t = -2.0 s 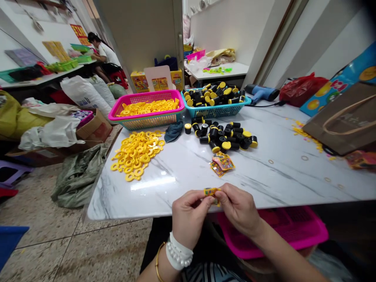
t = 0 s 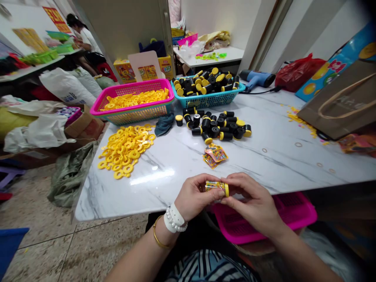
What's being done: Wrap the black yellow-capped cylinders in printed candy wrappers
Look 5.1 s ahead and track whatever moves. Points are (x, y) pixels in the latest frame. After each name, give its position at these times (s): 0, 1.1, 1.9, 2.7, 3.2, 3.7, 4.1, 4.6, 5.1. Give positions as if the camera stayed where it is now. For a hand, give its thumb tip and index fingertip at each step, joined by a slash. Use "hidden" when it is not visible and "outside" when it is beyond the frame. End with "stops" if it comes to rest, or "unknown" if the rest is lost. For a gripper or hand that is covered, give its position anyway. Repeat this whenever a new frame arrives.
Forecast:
black cylinder with yellow cap: (220, 190) (239, 227) (249, 213) (249, 213) (249, 213) (249, 213) (249, 213) (249, 213) hidden
printed candy wrapper: (214, 187) (235, 221) (247, 211) (247, 211) (247, 211) (247, 211) (247, 211) (247, 211) hidden
black cylinder with yellow cap: (226, 136) (226, 136) (226, 136) (246, 162) (244, 162) (248, 157) (247, 158) (241, 173) (242, 178)
printed candy wrapper: hidden hidden hidden hidden hidden (215, 151) (209, 166) (209, 196) (217, 206)
left hand: (227, 192)/(223, 184) (235, 218)/(236, 224) (230, 195)/(229, 193) (221, 156)/(220, 155) (221, 160)/(221, 161) (217, 159)/(216, 162) (208, 174)/(208, 175) (200, 204)/(208, 196) (207, 219)/(208, 216)
right hand: (223, 199)/(222, 183) (247, 237)/(250, 229) (244, 149)/(240, 143) (244, 168)/(247, 156) (248, 169)/(243, 155) (241, 170)/(254, 149) (248, 166)/(252, 160) (243, 187)/(239, 186) (221, 204)/(220, 216)

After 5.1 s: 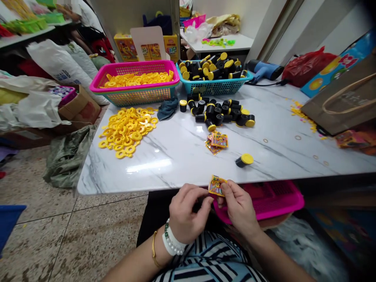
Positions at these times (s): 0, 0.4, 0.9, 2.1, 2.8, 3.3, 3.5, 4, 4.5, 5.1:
black cylinder with yellow cap: (244, 161) (244, 161) (244, 161) (244, 174) (228, 180) (221, 190) (224, 187) (225, 192) (228, 208) (223, 209)
printed candy wrapper: (217, 186) (209, 194) (210, 205) (223, 172) (215, 180) (214, 186) (218, 186) (219, 191) (222, 201) (218, 204)
left hand: (208, 196)/(209, 192) (203, 192)/(204, 194) (207, 195)/(211, 202) (222, 168)/(216, 174) (226, 182)/(222, 175) (225, 188)/(220, 183) (223, 192)/(224, 186) (226, 198)/(230, 189) (228, 199)/(225, 200) (222, 201)/(219, 209)
right hand: (221, 184)/(218, 195) (213, 196)/(216, 209) (211, 204)/(207, 202) (244, 176)/(239, 165) (227, 189)/(228, 171) (228, 197)/(227, 187) (223, 196)/(224, 184) (224, 194)/(223, 187) (230, 213)/(231, 208) (226, 216)/(223, 206)

